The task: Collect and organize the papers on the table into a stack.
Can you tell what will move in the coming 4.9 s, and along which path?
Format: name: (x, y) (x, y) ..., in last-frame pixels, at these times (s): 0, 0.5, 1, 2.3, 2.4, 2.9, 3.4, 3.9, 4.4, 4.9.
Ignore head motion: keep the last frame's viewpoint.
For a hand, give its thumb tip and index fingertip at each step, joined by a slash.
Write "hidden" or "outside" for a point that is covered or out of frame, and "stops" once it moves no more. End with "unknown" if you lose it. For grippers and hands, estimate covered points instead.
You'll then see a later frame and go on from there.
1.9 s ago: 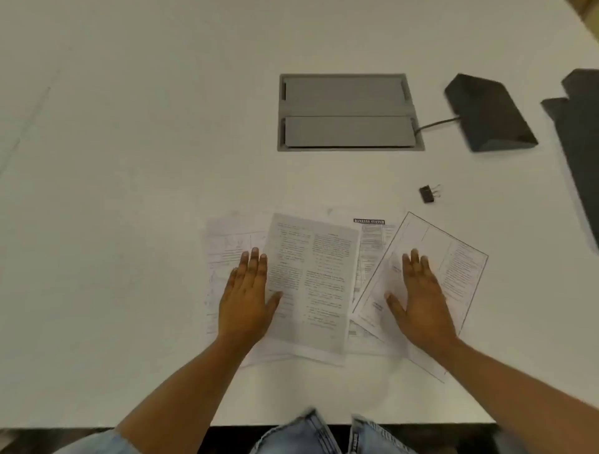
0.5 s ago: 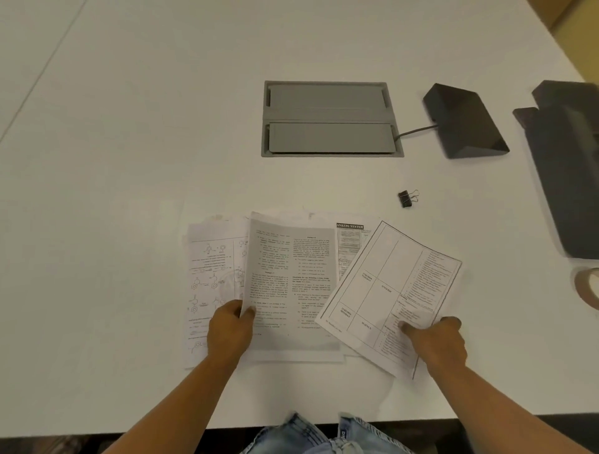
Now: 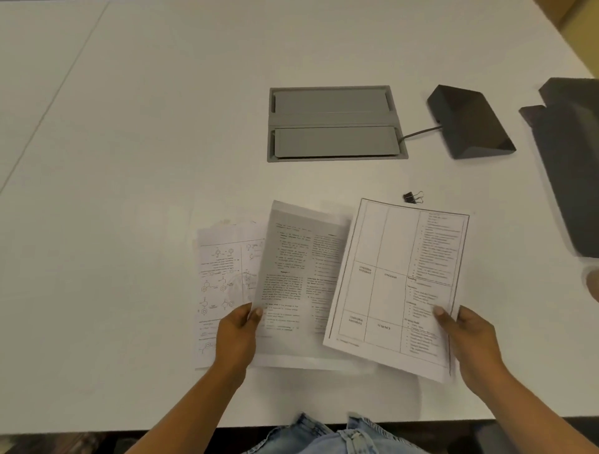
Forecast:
paper printed with a bordered table: (400, 286) (374, 273) (360, 292) (375, 284) (376, 284) (377, 283) (373, 281) (377, 285) (381, 282) (371, 278)
grey photocopied text sheet: (301, 284) (310, 238) hidden hidden hidden hidden hidden hidden hidden hidden
papers with chemistry diagrams: (228, 281) (228, 281) (228, 281) (248, 291) (252, 290) (257, 285) (242, 287) (260, 286) (256, 286) (242, 287)
left hand: (259, 308)/(265, 302) (294, 302)/(306, 299) (295, 286)/(302, 278) (241, 320)/(192, 311) (241, 321)/(204, 311) (222, 303)/(226, 304) (208, 307)/(198, 295) (229, 301)/(212, 298) (219, 297)/(204, 287) (204, 285)/(201, 292)
right hand: (434, 308)/(432, 303) (404, 289)/(396, 281) (388, 295)/(388, 285) (407, 300)/(401, 291) (407, 298)/(402, 292) (409, 296)/(404, 289) (408, 296)/(402, 289) (409, 299)/(403, 293) (412, 296)/(407, 291) (403, 290)/(398, 283)

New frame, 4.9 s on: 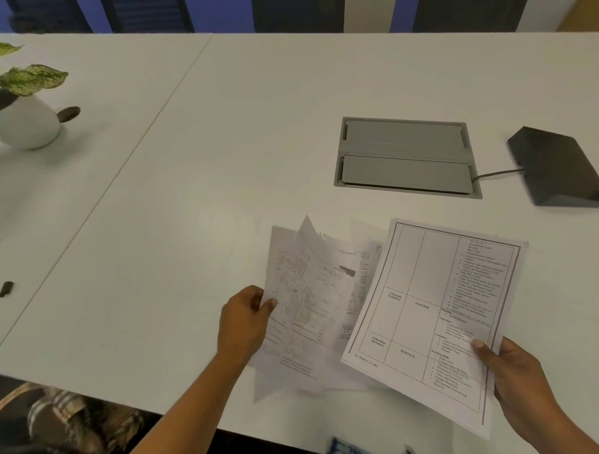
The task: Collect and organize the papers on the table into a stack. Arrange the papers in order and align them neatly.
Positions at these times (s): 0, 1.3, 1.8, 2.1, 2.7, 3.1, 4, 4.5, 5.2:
paper printed with a bordered table: (437, 319) (466, 292) hidden hidden hidden hidden hidden hidden hidden
papers with chemistry diagrams: (307, 304) (390, 300) (404, 295) (408, 247) (401, 270) (395, 271) (317, 318) (311, 314) (313, 292)
papers headed Banking System: hidden hidden hidden (448, 358) (448, 358) (448, 358) (425, 319) (451, 308) (432, 288)
left hand: (272, 296)/(268, 302) (321, 282)/(330, 280) (347, 294)/(353, 281) (357, 261)/(360, 250) (362, 265)/(356, 246) (354, 266)/(351, 256) (290, 315)/(291, 313) (281, 309)/(283, 306) (313, 303)/(314, 298)
right hand: (475, 339)/(468, 330) (446, 316)/(433, 306) (462, 298)/(441, 299) (439, 280)/(432, 261) (418, 280)/(426, 258) (441, 275)/(425, 266) (439, 361)/(460, 359) (475, 351)/(476, 348) (457, 337)/(448, 324)

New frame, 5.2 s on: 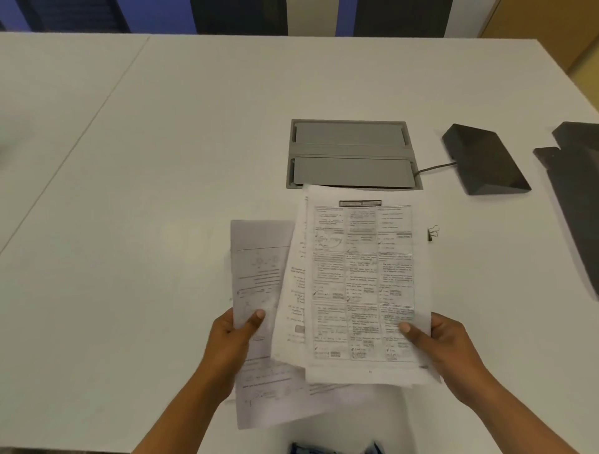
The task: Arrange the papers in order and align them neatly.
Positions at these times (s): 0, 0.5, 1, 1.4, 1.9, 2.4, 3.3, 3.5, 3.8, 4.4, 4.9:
papers headed Banking System: (363, 286) (329, 288) (317, 301) (263, 313) (240, 319) (235, 320) (217, 324) (215, 322) (215, 324) (192, 316) (229, 310)
papers with two-column text: hidden hidden (389, 274) (389, 274) (360, 308) (324, 306) (313, 307) (312, 306) (313, 306) (360, 284) (371, 269)
left hand: (264, 310)/(266, 305) (257, 279)/(287, 283) (270, 297)/(273, 289) (220, 316)/(224, 308) (198, 323)/(200, 315) (195, 324)/(197, 315) (182, 330)/(184, 321) (180, 330)/(182, 322) (181, 331)/(182, 321) (160, 321)/(161, 312) (206, 312)/(211, 306)
right hand: (402, 326)/(394, 314) (376, 315)/(371, 296) (368, 313)/(372, 306) (376, 338)/(415, 338) (370, 351)/(380, 336) (338, 357)/(364, 337) (334, 355)/(354, 344) (335, 352)/(364, 338) (335, 353)/(352, 337) (398, 326)/(401, 321) (411, 322)/(405, 314)

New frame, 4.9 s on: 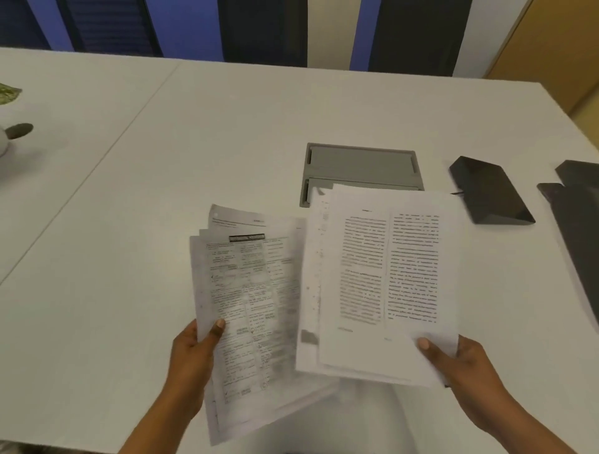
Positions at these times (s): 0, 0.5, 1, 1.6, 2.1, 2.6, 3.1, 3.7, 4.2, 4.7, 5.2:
papers with two-column text: (386, 284) (327, 305) (364, 273) (384, 256) (373, 290) (368, 303) (362, 300) (356, 312) (380, 326) (407, 316) (406, 313)
papers with a small number table: hidden hidden (303, 356) (303, 356) (303, 356) (303, 356) (303, 356) (303, 356) (303, 356) (284, 327) (302, 321)
left hand: (224, 318)/(228, 312) (290, 310)/(298, 317) (315, 294)/(312, 279) (337, 274)/(327, 248) (336, 279)/(334, 263) (313, 260)/(331, 260) (330, 303)/(319, 278) (319, 317)/(313, 299) (271, 339)/(247, 329) (279, 370)/(245, 357) (286, 353)/(265, 330)
right hand: (419, 340)/(413, 333) (384, 331)/(372, 321) (390, 320)/(392, 296) (390, 292)/(396, 266) (392, 305)/(399, 278) (391, 304)/(392, 286) (377, 318)/(382, 292) (386, 334)/(381, 330) (425, 348)/(419, 343) (436, 365)/(432, 352) (444, 367)/(433, 349)

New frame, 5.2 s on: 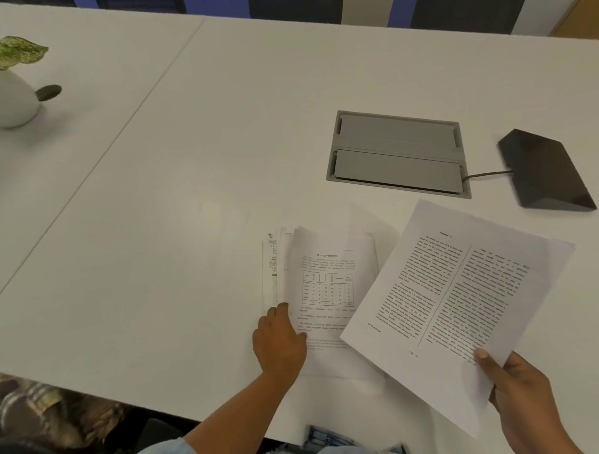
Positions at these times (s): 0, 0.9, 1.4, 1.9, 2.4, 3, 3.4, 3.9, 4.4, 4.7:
papers with two-column text: (452, 305) (465, 312) (465, 314) (463, 313) (476, 312) (474, 317) (476, 318) (448, 279) (416, 301) (406, 269)
papers with a small number table: (328, 301) (353, 298) (338, 295) (339, 295) (338, 284) (333, 297) (329, 299) (337, 268) (329, 253) hidden
left hand: (306, 329)/(286, 306) (339, 333)/(313, 315) (318, 324)/(296, 312) (317, 325)/(295, 308) (307, 310)/(301, 315) (292, 305)/(268, 302) (284, 311)/(284, 307) (311, 299)/(318, 291) (349, 281)/(347, 267) (372, 268)/(370, 248)
right hand: (485, 364)/(468, 341) (487, 356)/(484, 344) (487, 363)/(485, 347) (487, 360)/(484, 345) (501, 359)/(497, 344) (497, 364)/(496, 350) (502, 368)/(499, 355) (496, 321)/(487, 299) (457, 325)/(451, 298) (448, 293)/(440, 276)

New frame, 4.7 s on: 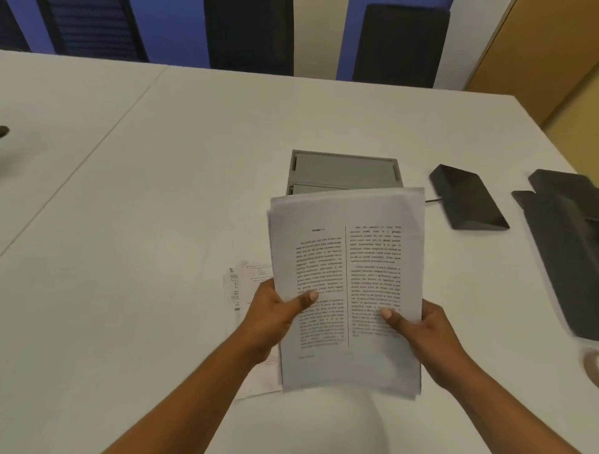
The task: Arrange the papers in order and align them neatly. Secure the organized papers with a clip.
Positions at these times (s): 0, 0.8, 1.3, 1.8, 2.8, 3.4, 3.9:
papers with two-column text: (347, 290) (340, 292) (351, 348) (369, 337) (394, 321) hidden hidden
printed exam question papers: (256, 276) (256, 276) (256, 276) (273, 311) (303, 274) (337, 299) (344, 269)
left hand: (317, 291)/(316, 273) (307, 288)/(306, 272) (275, 324)/(252, 322) (279, 349)/(254, 335) (243, 304)/(224, 318) (294, 318)/(296, 304) (321, 299)/(307, 276)
right hand: (383, 309)/(377, 294) (380, 317)/(374, 303) (389, 365)/(380, 349) (401, 358)/(395, 342) (406, 340)/(399, 328) (398, 308)/(370, 317) (370, 307)/(369, 291)

